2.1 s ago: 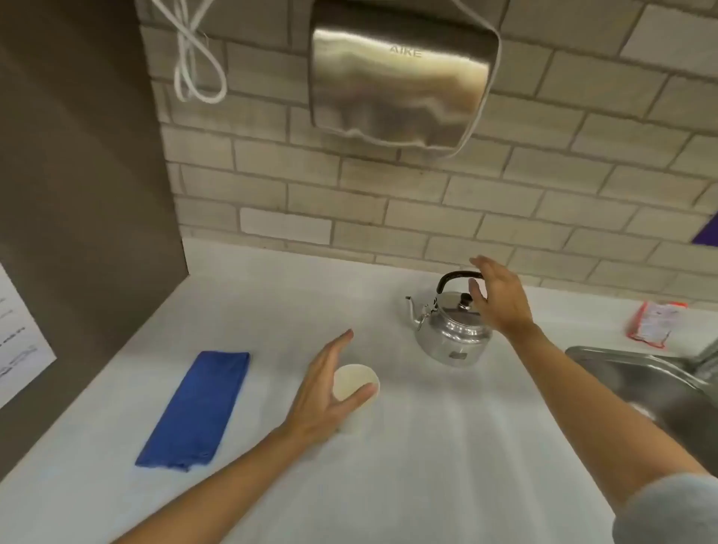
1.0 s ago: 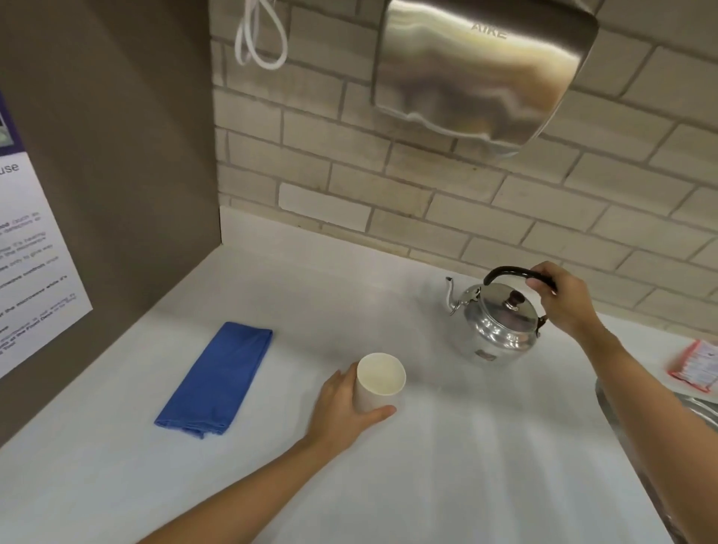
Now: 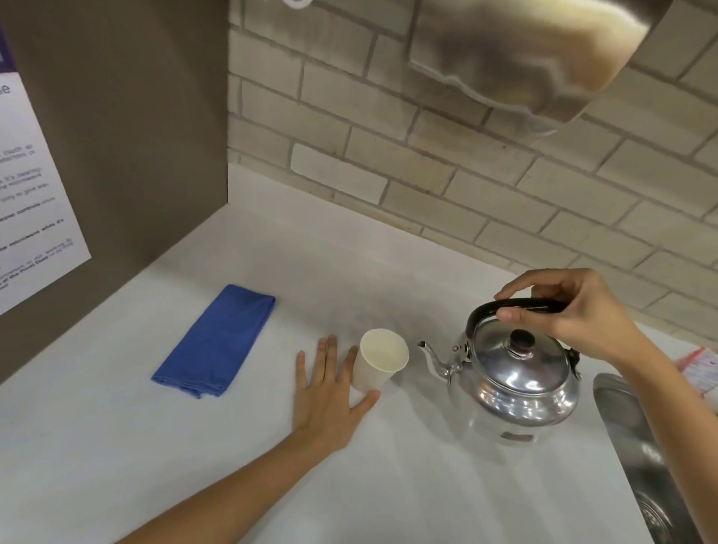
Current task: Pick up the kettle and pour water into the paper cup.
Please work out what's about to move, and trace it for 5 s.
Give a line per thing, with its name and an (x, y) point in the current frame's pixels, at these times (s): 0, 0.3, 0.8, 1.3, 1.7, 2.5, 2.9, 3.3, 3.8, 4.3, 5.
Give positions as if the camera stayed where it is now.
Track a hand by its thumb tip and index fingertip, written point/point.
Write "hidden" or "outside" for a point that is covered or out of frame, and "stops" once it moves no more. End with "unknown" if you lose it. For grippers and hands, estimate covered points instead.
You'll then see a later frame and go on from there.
silver kettle with black handle: (515, 380) (509, 379) (504, 373) (503, 371) (503, 370) (504, 371) (505, 371) (505, 371) (505, 371) (507, 372) (511, 373)
right hand: (499, 315)/(498, 299) (480, 311)/(478, 296) (460, 312)/(462, 296) (453, 310)/(458, 294) stops

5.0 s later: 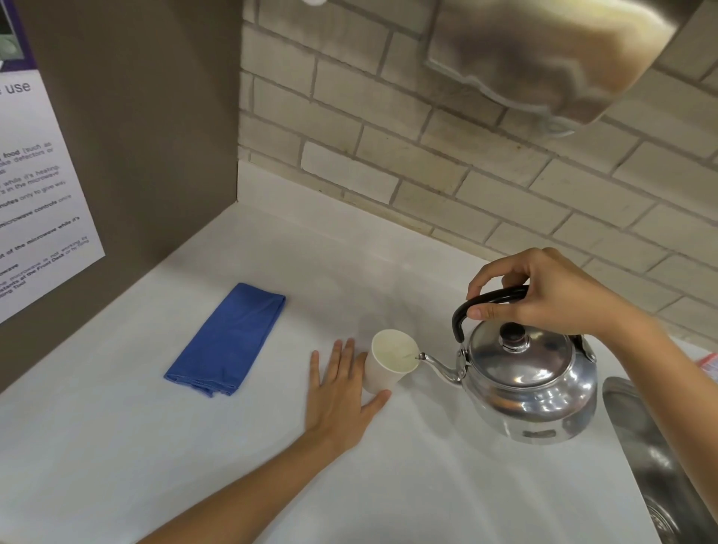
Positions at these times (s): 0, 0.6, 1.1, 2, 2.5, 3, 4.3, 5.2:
right hand: (468, 312)/(470, 298) (468, 312)/(469, 297) (464, 311)/(466, 296) (463, 311)/(464, 297) (460, 309)/(465, 296) (460, 310)/(465, 298) (454, 307)/(461, 298) (453, 302)/(460, 291)

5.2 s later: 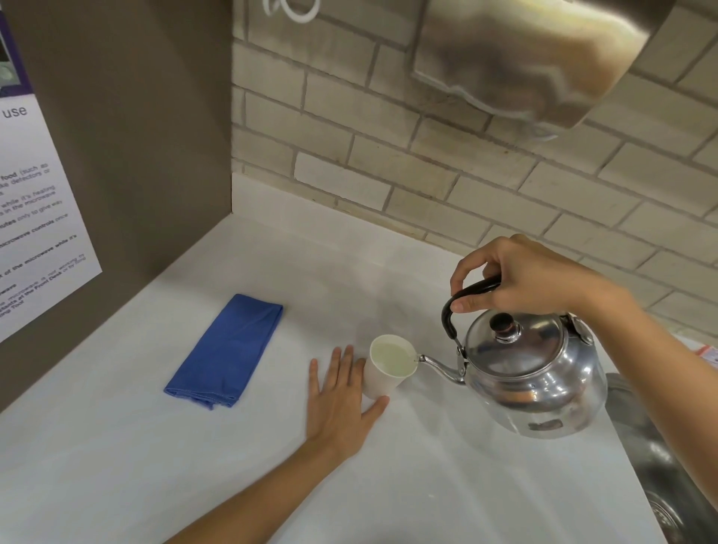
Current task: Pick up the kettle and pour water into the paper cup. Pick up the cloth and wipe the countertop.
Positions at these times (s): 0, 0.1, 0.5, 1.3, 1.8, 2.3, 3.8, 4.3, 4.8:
silver kettle with black handle: (532, 371) (532, 371) (533, 371) (508, 373) (509, 326) (501, 328) stops
folded blue cloth: (227, 351) (227, 351) (227, 351) (227, 351) (227, 351) (227, 351) (312, 302) (303, 357) (315, 339)
left hand: (384, 391)/(358, 351) (384, 392)/(358, 352) (384, 391)/(359, 351) (384, 393)/(356, 349) (385, 395)/(354, 348) (386, 399)/(356, 356) (157, 378)/(166, 338) (139, 397)/(152, 345) (137, 400)/(152, 344)
right hand: (448, 306)/(455, 295) (448, 305)/(455, 295) (449, 304)/(455, 295) (510, 307)/(535, 324) (521, 284)/(531, 292) (516, 282)/(525, 289) (296, 281)/(318, 268) (282, 333)/(300, 305) (296, 317)/(306, 293)

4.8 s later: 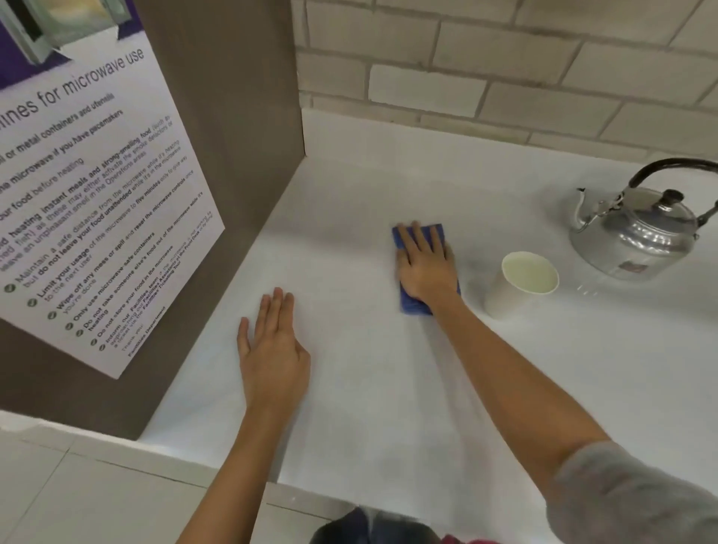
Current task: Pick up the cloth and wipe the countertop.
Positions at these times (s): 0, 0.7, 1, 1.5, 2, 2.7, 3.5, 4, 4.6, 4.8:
folded blue cloth: (425, 269) (412, 404) (440, 375) (564, 426) (619, 443) (621, 366) (568, 327) (574, 347) (490, 452) (391, 377)
left hand: (283, 341)/(282, 291) (321, 334)/(324, 305) (376, 330)/(376, 303) (473, 367)/(468, 332) (475, 368)/(467, 334) (514, 383)/(514, 367) (612, 315)/(595, 276) (620, 336)/(614, 294) (547, 454)/(543, 401) (430, 356)/(419, 313)
right hand: (403, 250)/(405, 224) (380, 385)/(367, 343) (410, 353)/(405, 314) (536, 393)/(534, 350) (586, 407)/(574, 362) (599, 332)/(600, 299) (687, 359)/(686, 330) (677, 370)/(668, 333) (610, 380)/(604, 349) (553, 386)/(541, 353)

